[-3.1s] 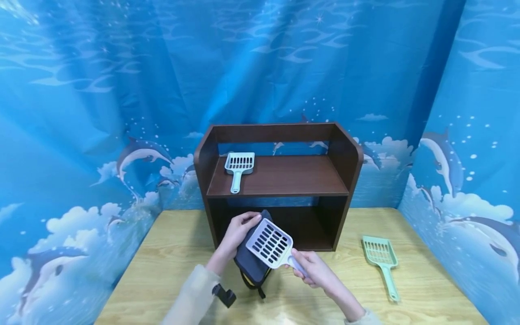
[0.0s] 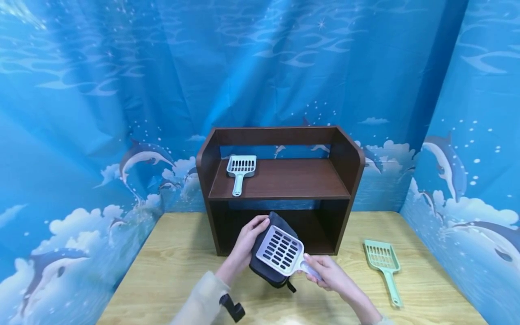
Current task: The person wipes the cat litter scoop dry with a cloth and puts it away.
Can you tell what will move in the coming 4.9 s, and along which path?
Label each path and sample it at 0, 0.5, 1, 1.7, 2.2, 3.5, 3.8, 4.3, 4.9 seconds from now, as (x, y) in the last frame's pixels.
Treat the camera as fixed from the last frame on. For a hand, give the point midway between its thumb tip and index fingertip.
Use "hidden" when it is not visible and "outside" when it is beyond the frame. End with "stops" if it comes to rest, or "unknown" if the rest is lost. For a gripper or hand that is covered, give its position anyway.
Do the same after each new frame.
lavender litter scoop: (288, 255) (300, 242) (292, 242) (293, 236) (294, 237) (283, 257) (289, 251) (297, 240) (299, 203)
dark gray and yellow cloth: (265, 255) (268, 259) (272, 247) (277, 251) (278, 253) (259, 256) (261, 259) (257, 258) (255, 260)
left hand: (270, 220) (267, 227) (263, 217) (266, 220) (269, 224) (269, 221) (265, 225) (261, 229) (261, 233)
right hand: (302, 265) (310, 256) (298, 257) (297, 251) (297, 252) (295, 270) (300, 265) (308, 256) (310, 217)

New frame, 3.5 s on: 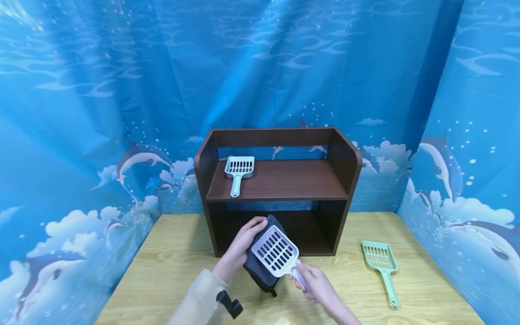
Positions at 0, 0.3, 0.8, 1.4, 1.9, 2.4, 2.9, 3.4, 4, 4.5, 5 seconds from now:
lavender litter scoop: (281, 257) (287, 251) (295, 241) (297, 204) (288, 172) (278, 166) (276, 170) stops
dark gray and yellow cloth: (258, 257) (259, 260) (255, 259) (253, 261) (250, 264) stops
left hand: (267, 222) (263, 226) (259, 230) (259, 234) (255, 236) unknown
right hand: (293, 271) (298, 265) (306, 256) (307, 218) (291, 185) (277, 175) (277, 177) (286, 175) (312, 181) (355, 206) (390, 239)

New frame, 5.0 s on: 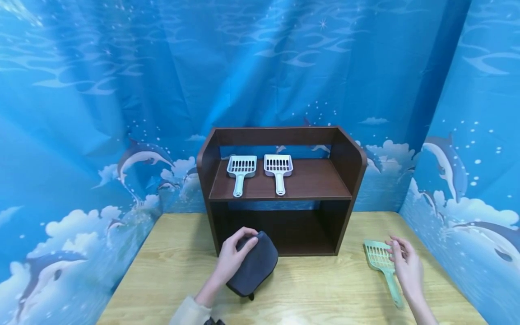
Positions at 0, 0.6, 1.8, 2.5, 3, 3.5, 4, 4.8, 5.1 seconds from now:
green litter scoop: (383, 264) (383, 264) (373, 263) (338, 266) (312, 260) (301, 255) (301, 252) (300, 250) (304, 249)
dark gray and yellow cloth: (253, 265) (254, 265) (253, 266) (254, 265) (251, 245) (264, 235) (265, 232) (263, 231) (267, 228)
left hand: (257, 237) (258, 238) (257, 239) (258, 237) (258, 219) (294, 240) (299, 244) (295, 237) (296, 249)

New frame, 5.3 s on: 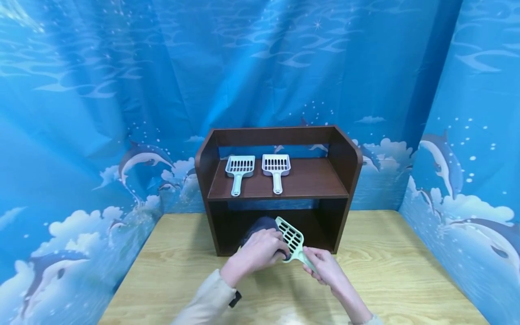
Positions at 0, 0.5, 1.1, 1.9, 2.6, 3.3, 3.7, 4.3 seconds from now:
green litter scoop: (293, 246) (298, 241) (290, 248) (289, 253) (278, 256) (282, 248) (279, 260) (274, 268)
dark gray and yellow cloth: (260, 230) (246, 235) (255, 246) (256, 255) (255, 256) (255, 260) (252, 252) (262, 247)
left hand: (286, 256) (275, 234) (277, 225) (268, 221) (264, 219) (259, 224) (267, 222) (284, 243)
right hand: (300, 251) (306, 251) (296, 254) (297, 261) (290, 265) (293, 258) (291, 267) (288, 271)

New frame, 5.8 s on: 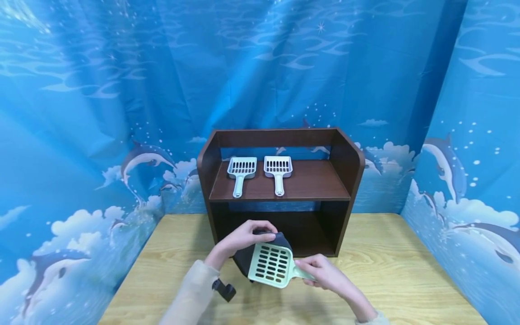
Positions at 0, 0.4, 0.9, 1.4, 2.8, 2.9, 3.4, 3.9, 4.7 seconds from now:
green litter scoop: (279, 267) (287, 256) (303, 238) (291, 246) (293, 245) (291, 245) (294, 252) (314, 234) (324, 188)
dark gray and yellow cloth: (249, 255) (261, 256) (270, 258) (271, 252) (277, 259) (276, 256) (267, 250) (265, 252) (255, 260)
left hand: (277, 236) (267, 223) (267, 229) (264, 221) (267, 228) (265, 226) (260, 220) (258, 224) (247, 231)
right hand: (294, 271) (301, 264) (310, 251) (296, 262) (296, 261) (295, 263) (302, 266) (322, 250) (329, 202)

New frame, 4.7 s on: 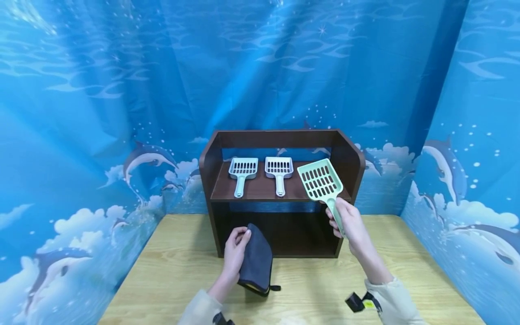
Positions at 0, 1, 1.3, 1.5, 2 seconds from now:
green litter scoop: (324, 189) (317, 167) stops
dark gray and yellow cloth: (256, 260) (242, 262) (239, 265) (239, 267) (233, 270)
left hand: (248, 231) (230, 235) (225, 239) (222, 240) (213, 245)
right hand: (329, 202) (319, 174) (319, 175) (319, 177) (319, 180)

